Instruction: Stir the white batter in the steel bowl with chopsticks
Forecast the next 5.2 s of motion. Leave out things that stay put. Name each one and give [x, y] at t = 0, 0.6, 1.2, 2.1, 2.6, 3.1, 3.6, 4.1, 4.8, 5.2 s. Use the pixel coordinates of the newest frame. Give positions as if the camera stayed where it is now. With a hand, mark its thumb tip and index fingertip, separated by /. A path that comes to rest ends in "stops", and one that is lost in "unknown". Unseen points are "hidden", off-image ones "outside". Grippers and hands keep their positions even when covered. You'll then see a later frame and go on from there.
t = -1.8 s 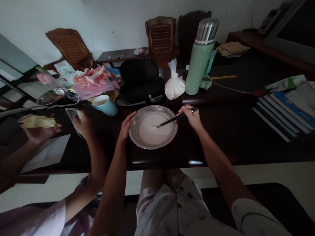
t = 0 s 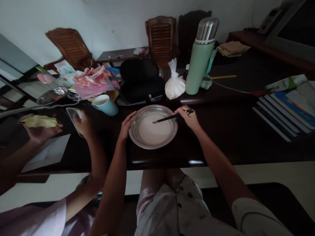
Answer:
right hand: [178, 109]/[175, 114] [179, 108]/[176, 113] [175, 112]/[172, 115] [184, 105]/[181, 111] [179, 108]/[176, 113] [176, 111]/[173, 116] [175, 112]/[173, 119] [180, 107]/[178, 114] [174, 112]/[171, 117] [182, 106]/[180, 113]

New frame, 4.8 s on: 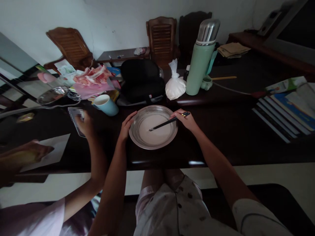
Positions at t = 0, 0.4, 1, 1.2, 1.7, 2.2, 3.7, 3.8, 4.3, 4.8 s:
pair of black chopsticks: [169, 122] [177, 120] [176, 120] [171, 119] [170, 120] [172, 122] [176, 115] [180, 117] [176, 115] [171, 119]
right hand: [175, 113]/[172, 117] [182, 107]/[180, 114] [182, 108]/[179, 114] [176, 112]/[172, 115] [176, 112]/[173, 114] [177, 111]/[174, 116] [183, 106]/[179, 111] [188, 104]/[183, 110] [182, 107]/[179, 111] [176, 112]/[173, 116]

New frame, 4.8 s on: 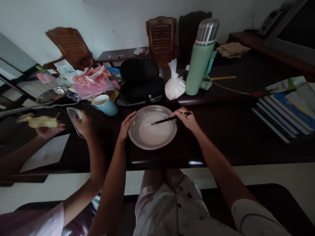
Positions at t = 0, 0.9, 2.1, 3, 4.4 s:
pair of black chopsticks: [171, 119] [176, 121] [180, 118] [168, 122] [169, 120]
right hand: [176, 112]/[173, 116] [182, 107]/[179, 114] [186, 104]/[182, 112] [173, 114]/[171, 120] [174, 113]/[171, 119]

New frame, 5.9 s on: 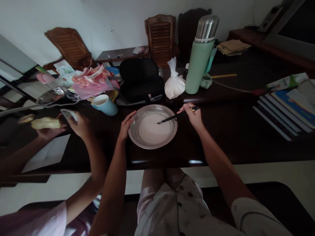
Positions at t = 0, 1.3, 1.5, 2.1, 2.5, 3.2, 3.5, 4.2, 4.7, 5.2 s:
pair of black chopsticks: [177, 116] [176, 116] [176, 120] [178, 119] [170, 118] [172, 118] [175, 120] [173, 122] [178, 119] [175, 115]
right hand: [184, 104]/[181, 111] [182, 106]/[179, 111] [182, 107]/[178, 114] [184, 105]/[181, 113] [175, 112]/[171, 117] [176, 110]/[173, 115] [181, 107]/[178, 115] [177, 110]/[175, 117] [184, 104]/[181, 112] [181, 106]/[177, 112]

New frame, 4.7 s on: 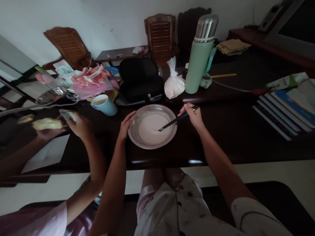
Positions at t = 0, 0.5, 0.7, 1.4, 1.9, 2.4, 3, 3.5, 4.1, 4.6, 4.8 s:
pair of black chopsticks: [178, 119] [175, 115] [177, 119] [174, 121] [178, 118] [173, 116] [172, 117] [168, 121] [168, 122] [173, 122] [168, 121]
right hand: [184, 104]/[181, 112] [180, 106]/[177, 112] [183, 105]/[180, 112] [178, 108]/[177, 115] [183, 104]/[180, 111] [177, 109]/[174, 114] [176, 110]/[173, 114] [172, 114]/[170, 119] [172, 113]/[170, 120] [178, 109]/[175, 116] [172, 114]/[169, 119]

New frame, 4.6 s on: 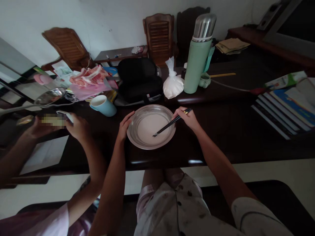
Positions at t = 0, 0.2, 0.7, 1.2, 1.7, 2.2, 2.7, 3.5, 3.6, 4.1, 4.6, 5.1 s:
pair of black chopsticks: [172, 123] [167, 121] [169, 122] [173, 121] [176, 116] [172, 115] [169, 116] [176, 117] [175, 120] [176, 116] [171, 116] [167, 121]
right hand: [176, 110]/[174, 116] [171, 114]/[168, 119] [174, 111]/[171, 117] [178, 107]/[176, 115] [182, 105]/[179, 111] [177, 108]/[174, 113] [173, 111]/[170, 115] [182, 104]/[179, 111] [180, 106]/[178, 113] [182, 105]/[179, 112] [176, 108]/[173, 114] [170, 113]/[168, 119]

